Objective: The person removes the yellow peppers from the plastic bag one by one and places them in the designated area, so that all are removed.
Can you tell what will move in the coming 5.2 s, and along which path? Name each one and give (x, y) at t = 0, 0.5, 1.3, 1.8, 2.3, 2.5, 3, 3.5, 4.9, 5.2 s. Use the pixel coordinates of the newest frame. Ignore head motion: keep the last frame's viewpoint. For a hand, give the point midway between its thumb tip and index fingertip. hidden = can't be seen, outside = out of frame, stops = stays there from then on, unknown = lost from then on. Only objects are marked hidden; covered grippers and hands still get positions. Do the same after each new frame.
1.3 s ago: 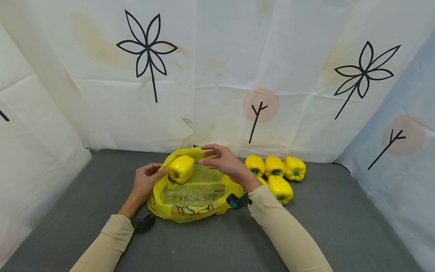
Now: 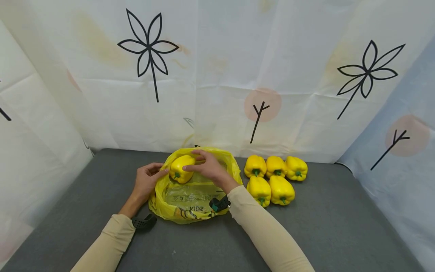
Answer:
yellow bell pepper: (182, 168) (182, 170) (182, 171) (182, 171) (182, 171) (183, 171) (183, 169) (184, 167) (195, 173) (201, 175)
right hand: (185, 160) (179, 162) (179, 163) (180, 164) (181, 166) (181, 165) (182, 163) (183, 161) (195, 169) (201, 171)

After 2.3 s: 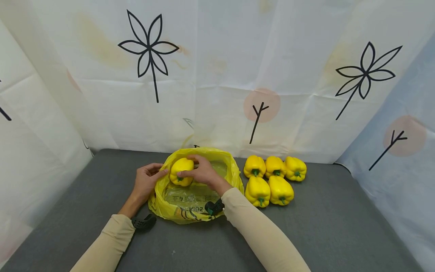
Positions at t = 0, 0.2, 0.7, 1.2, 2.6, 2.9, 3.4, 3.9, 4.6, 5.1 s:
yellow bell pepper: (182, 172) (182, 171) (183, 169) (184, 167) (195, 172) (201, 175) (219, 176) (237, 176) (256, 175) (270, 173)
right hand: (180, 166) (181, 165) (182, 163) (183, 161) (195, 168) (201, 171) (219, 172) (238, 173) (258, 172) (272, 170)

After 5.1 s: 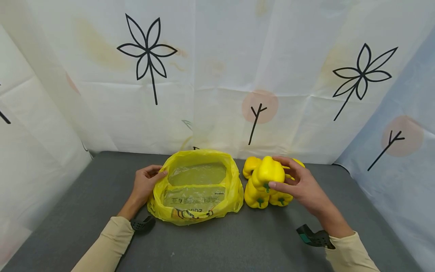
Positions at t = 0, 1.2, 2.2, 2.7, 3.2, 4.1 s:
yellow bell pepper: (268, 174) (303, 173) (311, 187) (306, 193) (304, 194) (301, 193)
right hand: (270, 170) (307, 168) (314, 182) (308, 188) (305, 189) (304, 189)

